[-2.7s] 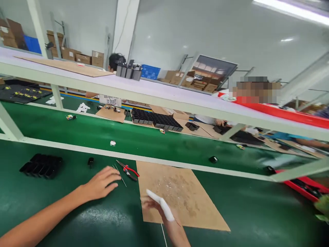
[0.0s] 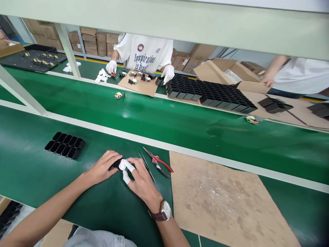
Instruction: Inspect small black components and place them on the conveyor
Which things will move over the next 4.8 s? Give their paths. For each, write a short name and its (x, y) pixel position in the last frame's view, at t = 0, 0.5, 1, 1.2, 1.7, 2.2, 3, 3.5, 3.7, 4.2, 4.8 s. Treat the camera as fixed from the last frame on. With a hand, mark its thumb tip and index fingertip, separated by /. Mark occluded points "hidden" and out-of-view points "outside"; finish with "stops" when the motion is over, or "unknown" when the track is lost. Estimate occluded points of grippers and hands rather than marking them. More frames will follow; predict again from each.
black plastic housing: (116, 164) (117, 164) (114, 165) (112, 166) (116, 166) (114, 166) (113, 166) (122, 166) (124, 164) (131, 170) (131, 172)
metal tweezers: (147, 167) (147, 167) (147, 167) (147, 167) (142, 157) (128, 165) (130, 163) (133, 158) (132, 157) (142, 162) (142, 162)
left hand: (118, 167)/(123, 157) (119, 168)/(124, 157) (118, 170)/(124, 157) (116, 168)/(119, 160) (117, 169)/(120, 158) (119, 169)/(121, 156) (119, 170)/(120, 161) (119, 171)/(124, 167) (119, 170)/(124, 171) (126, 162)/(124, 164) (125, 163)/(125, 163)
right hand: (128, 169)/(122, 163) (126, 169)/(122, 163) (122, 171)/(119, 165) (124, 170)/(119, 167) (146, 165)/(141, 160) (138, 173)/(131, 174) (139, 168)/(134, 168) (137, 164)/(135, 156) (138, 166)/(134, 158) (124, 173)/(130, 159) (124, 173)/(129, 160)

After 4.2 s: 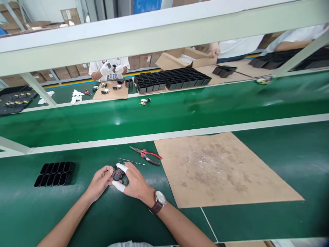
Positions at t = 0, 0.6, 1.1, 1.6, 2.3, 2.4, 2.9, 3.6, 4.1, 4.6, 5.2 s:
black plastic housing: (118, 174) (118, 176) (103, 131) (121, 131) stops
left hand: (114, 168)/(114, 172) (113, 169)/(115, 170) (104, 131)/(102, 131) (98, 142)/(96, 143) (112, 164)/(112, 161) (113, 165)/(113, 160) (115, 169)/(119, 166) (116, 169)/(118, 171) (116, 171)/(117, 167) (117, 173)/(118, 170) (117, 173)/(118, 170)
right hand: (116, 180)/(117, 164) (117, 179)/(117, 165) (126, 168)/(124, 162) (125, 172)/(124, 169) (119, 175)/(116, 171) (119, 175)/(114, 169) (124, 180)/(118, 181) (121, 181)/(119, 181) (136, 166)/(132, 165) (134, 163)/(138, 164) (128, 168)/(129, 165)

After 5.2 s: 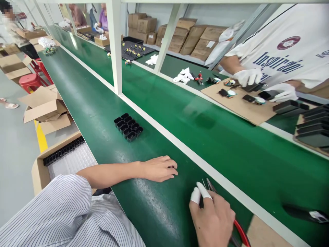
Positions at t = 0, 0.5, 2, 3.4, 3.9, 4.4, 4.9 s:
metal tweezers: (205, 185) (212, 202) stops
left hand: (174, 177)/(175, 174) (171, 176)/(175, 176) (182, 164)/(176, 164) (185, 169)/(179, 166) (185, 169)/(179, 166) (185, 169)/(177, 167) (185, 171)/(177, 168)
right hand: (196, 191)/(197, 189) (175, 191)/(170, 182) (173, 187)/(173, 176) stops

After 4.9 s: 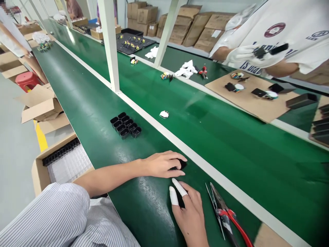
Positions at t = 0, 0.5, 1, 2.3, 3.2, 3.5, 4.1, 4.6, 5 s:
black plastic housing: (180, 164) (179, 164) (176, 165) (176, 164) (172, 176) (176, 174) (175, 174) (174, 177) (171, 175)
small white circuit module: (164, 115) (164, 115) (164, 115) (205, 192) (253, 218) (252, 222) (223, 209) (216, 204) (202, 191)
left hand: (185, 176)/(177, 171) (185, 176)/(178, 171) (186, 176)/(182, 170) (176, 172)/(190, 160) (168, 191)/(191, 176) (176, 184)/(189, 173) (177, 182)/(190, 175) (175, 182)/(190, 178) (174, 182)/(187, 176)
right hand: (172, 190)/(173, 179) (174, 191)/(174, 179) (178, 190)/(175, 179) (184, 182)/(193, 172) (209, 198)/(225, 191) (205, 200)/(228, 196) (191, 197)/(202, 189) (186, 195)/(194, 186) (183, 192)/(184, 185)

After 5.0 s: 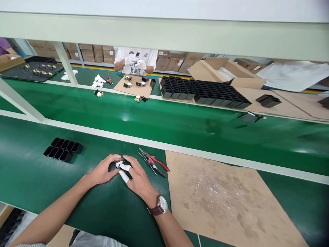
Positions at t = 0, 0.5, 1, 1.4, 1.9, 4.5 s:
black plastic housing: (114, 165) (114, 167) (119, 165) (114, 153) (117, 129) (156, 125)
small white circuit module: (119, 163) (120, 166) (121, 163) hidden hidden (156, 123)
left hand: (119, 169)/(122, 158) (117, 169)/(120, 164) (117, 169)/(123, 169) (113, 151)/(113, 151) (119, 131)/(115, 129) unknown
right hand: (123, 171)/(120, 167) (125, 172)/(122, 162) (132, 166)/(128, 154) (129, 166)/(125, 156) (129, 167)/(124, 162) (126, 168)/(126, 163)

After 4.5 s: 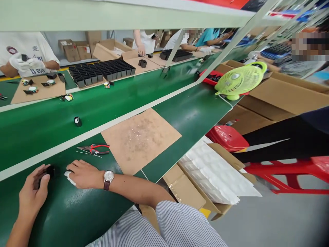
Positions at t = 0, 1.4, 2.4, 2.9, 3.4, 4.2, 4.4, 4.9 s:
black plastic housing: hidden (56, 171) (53, 175) (53, 176) (55, 176) (51, 180) (49, 178) (46, 185)
right hand: (73, 180)/(71, 176) (72, 177)/(73, 178) (71, 184)/(64, 180) (70, 184)/(61, 181) (71, 184)/(66, 181) stops

